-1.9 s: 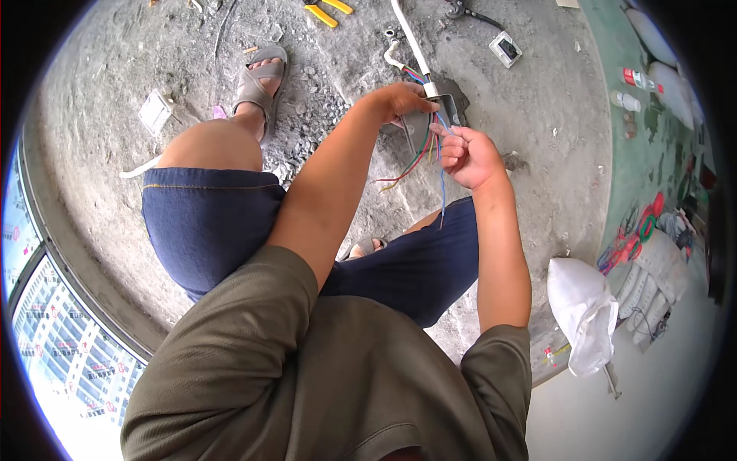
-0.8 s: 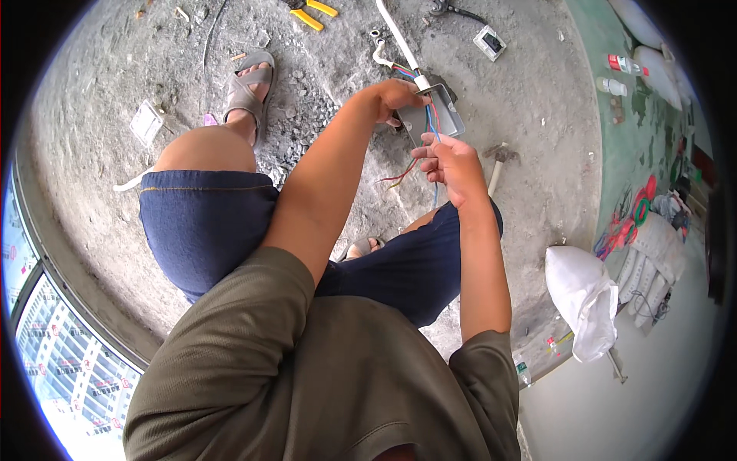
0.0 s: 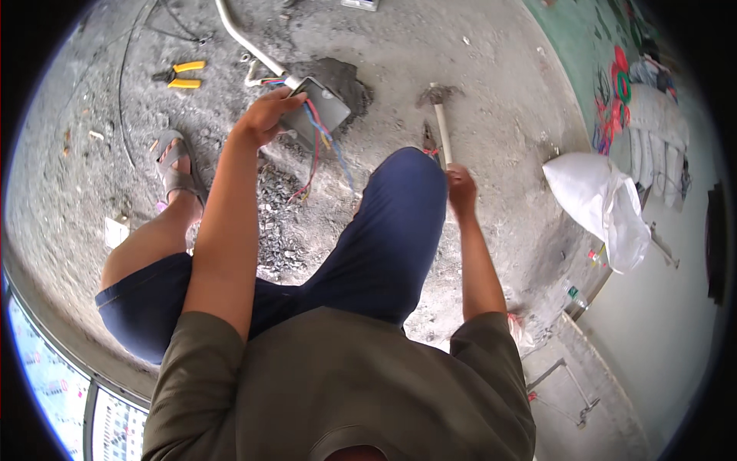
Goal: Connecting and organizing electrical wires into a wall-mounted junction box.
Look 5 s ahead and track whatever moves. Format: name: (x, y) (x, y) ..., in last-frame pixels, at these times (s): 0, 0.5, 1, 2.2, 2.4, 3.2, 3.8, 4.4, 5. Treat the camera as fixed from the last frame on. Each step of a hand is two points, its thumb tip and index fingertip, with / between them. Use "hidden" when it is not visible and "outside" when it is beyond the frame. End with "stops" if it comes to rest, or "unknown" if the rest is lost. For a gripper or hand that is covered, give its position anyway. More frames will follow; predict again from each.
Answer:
gray metal junction box: (318, 112) (320, 110) (328, 110) (333, 104) (334, 103) (323, 101) (330, 96) (333, 96) (314, 100)
bundle of colored wires: (319, 138) (328, 137) (333, 132) (335, 126) (327, 128) (317, 133) (329, 125) (325, 123) (311, 127)
black and red pliers: (430, 143) (436, 150) (469, 138) (321, 199) (326, 194) (327, 202) (338, 197) (322, 199) (330, 200)
long white conduit pipe: (240, 37) (256, 45) (261, 50) (260, 53) (261, 54) (257, 51) (266, 43) (258, 45) (229, 38)
left hand: (307, 94)/(310, 97) (311, 94)/(312, 96) (322, 87)/(317, 97) (326, 80)/(324, 88) (327, 80)/(323, 89) (317, 78)/(312, 88) (296, 62)/(301, 78) (305, 65)/(304, 84) (300, 94)/(305, 100)
right hand: (450, 172)/(450, 167) (430, 172)/(446, 158) (480, 150)/(461, 146) (345, 209)/(321, 210) (347, 208)/(323, 209) (347, 225)/(341, 224) (361, 226)/(356, 219) (351, 226)/(347, 218) (338, 227)/(332, 222)

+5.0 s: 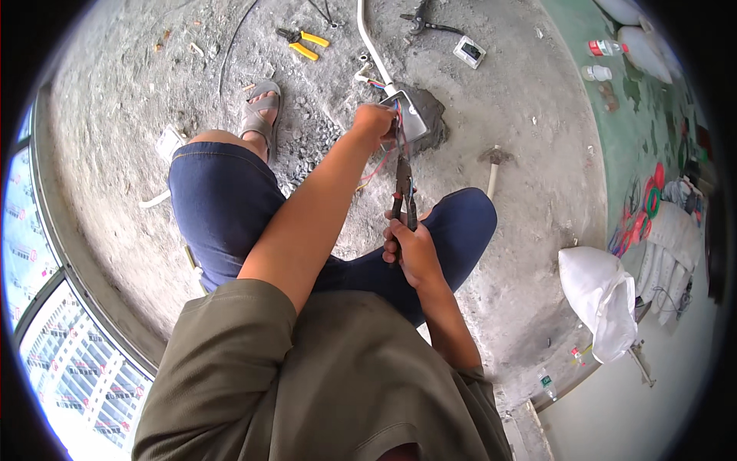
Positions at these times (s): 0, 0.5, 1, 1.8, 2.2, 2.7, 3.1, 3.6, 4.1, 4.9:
gray metal junction box: (405, 118) (421, 120) (407, 118) stops
long white conduit pipe: (364, 35) (377, 42) (366, 38) (399, 51) stops
left hand: (397, 108)/(398, 114) (415, 111)/(402, 121) (410, 124)/(403, 131) (406, 126)/(404, 132) (407, 127)/(405, 134) (406, 127)/(404, 135) (403, 125)/(401, 132) (403, 124)/(402, 131) (413, 130)/(412, 136) (413, 132)/(407, 135)
right hand: (393, 222)/(386, 218) (393, 221)/(392, 216) (389, 220)/(384, 216) (390, 225)/(369, 212) (394, 221)/(372, 211) (395, 220)/(370, 212) (397, 215)/(369, 208) (400, 212)/(384, 216) (400, 229)/(383, 222) (396, 206)/(378, 199)

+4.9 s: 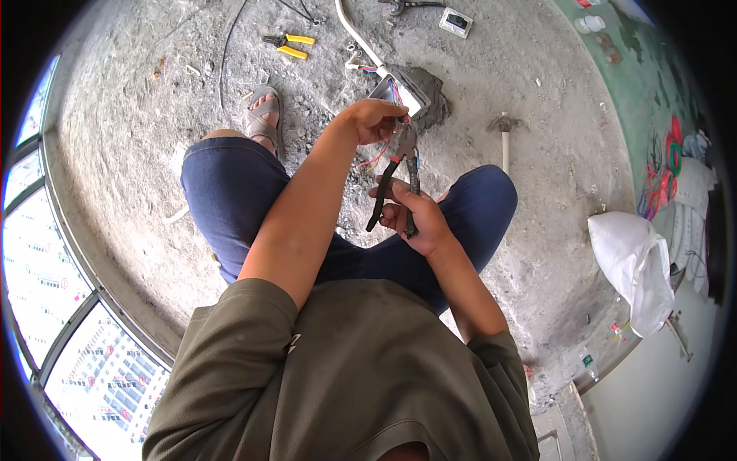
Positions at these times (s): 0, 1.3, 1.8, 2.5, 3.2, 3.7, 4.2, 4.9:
black and red pliers: (402, 168) (401, 165) (408, 166) (406, 161) (411, 170) (401, 180) (378, 181) (388, 166)
right hand: (399, 184)/(381, 181) (400, 177)/(374, 172) (401, 184)/(386, 180) (396, 180)/(380, 174) (406, 190)/(388, 187) (396, 205)/(378, 200) (376, 199)/(348, 199) (384, 185)/(359, 182)

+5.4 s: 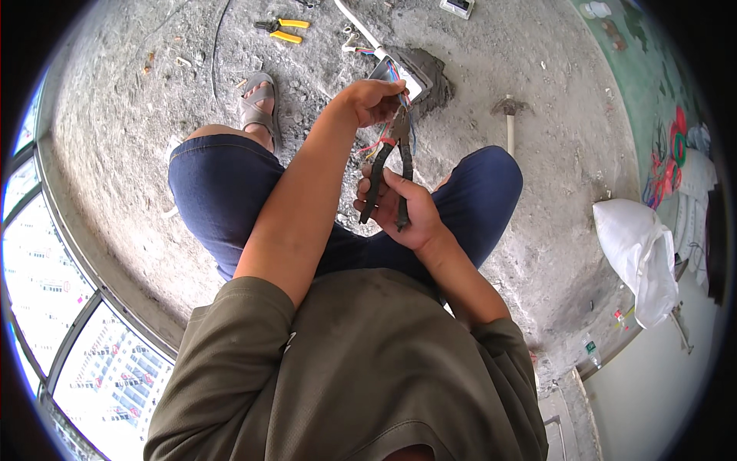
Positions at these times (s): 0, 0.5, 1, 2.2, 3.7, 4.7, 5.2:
gray metal junction box: (401, 77) (401, 77) (400, 81) (406, 90) stops
bundle of colored wires: (401, 101) (395, 106) (400, 110) (408, 114) (401, 131) stops
black and red pliers: (394, 151) (410, 155) (525, 184) (473, 207) stops
left hand: (403, 83)/(405, 92) (400, 83)/(402, 94) (403, 86)/(403, 99) (345, 62)/(355, 49) (355, 59)/(364, 57) (365, 55)/(371, 52) (370, 55)/(374, 52)
right hand: (389, 166)/(364, 168) (410, 173)/(397, 190) (525, 196)/(507, 191) (435, 97)/(440, 97) (395, 107)/(387, 118) (406, 107)/(391, 122) (405, 117)/(386, 136)

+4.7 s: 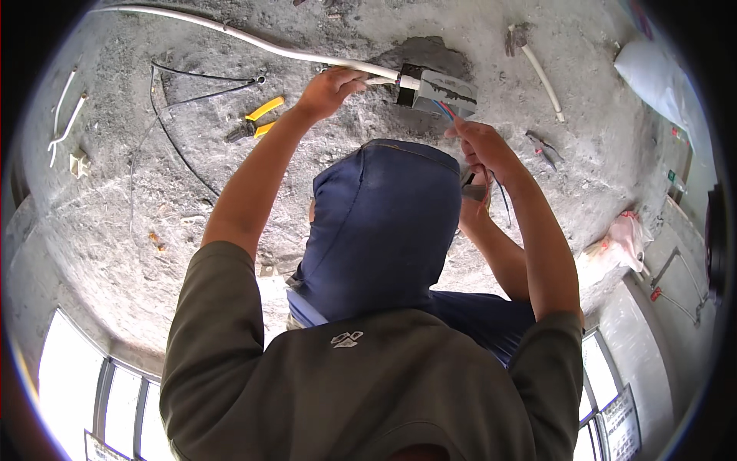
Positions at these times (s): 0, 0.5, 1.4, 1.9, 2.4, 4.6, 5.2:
gray metal junction box: (444, 95) (442, 96) (442, 94) (439, 95) (434, 95) (435, 105) (437, 107)
bundle of colored wires: (466, 133) (463, 135) (464, 120) (460, 106) (467, 130) (461, 134) (459, 138)
long white conduit pipe: (259, 43) (259, 43) (261, 39) (258, 40) (240, 38) (237, 39) (243, 36)
left hand: (365, 85)/(366, 76) (369, 81)/(367, 73) (394, 78)/(395, 64) (401, 77)/(390, 78) (395, 74)/(390, 74) (387, 84)/(386, 67) (402, 94)/(397, 73)
right hand: (458, 118)/(450, 137) (462, 127)/(456, 153) (453, 123)/(462, 129) (456, 113)/(475, 113) (402, 128)/(402, 129) (441, 126)/(435, 123) (444, 175)/(436, 171)

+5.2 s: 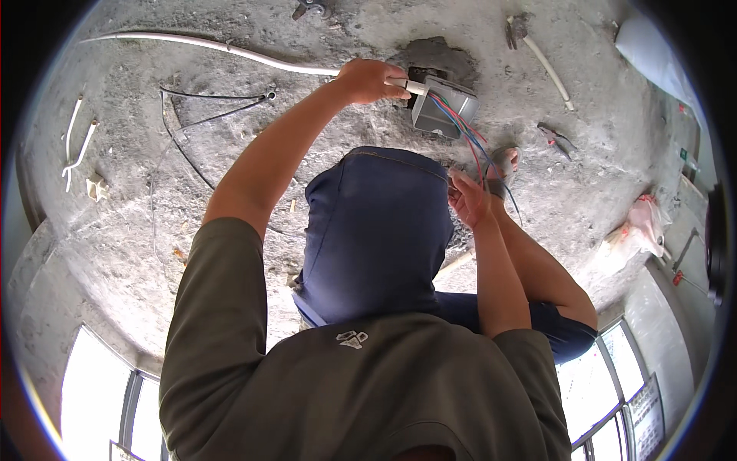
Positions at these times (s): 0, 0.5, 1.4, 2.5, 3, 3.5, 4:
gray metal junction box: (444, 108) (442, 106) (443, 109) (446, 99) (444, 102) (442, 102) (437, 89)
long white conduit pipe: (248, 54) (244, 56) (251, 56) (248, 54) (244, 55) (236, 53) (231, 56)
right hand: (459, 174)/(452, 171) (523, 127)/(514, 121) (548, 200)/(545, 168) (431, 99)/(423, 98) (422, 88)/(421, 94) (421, 86)/(420, 93) (413, 84)/(416, 85)

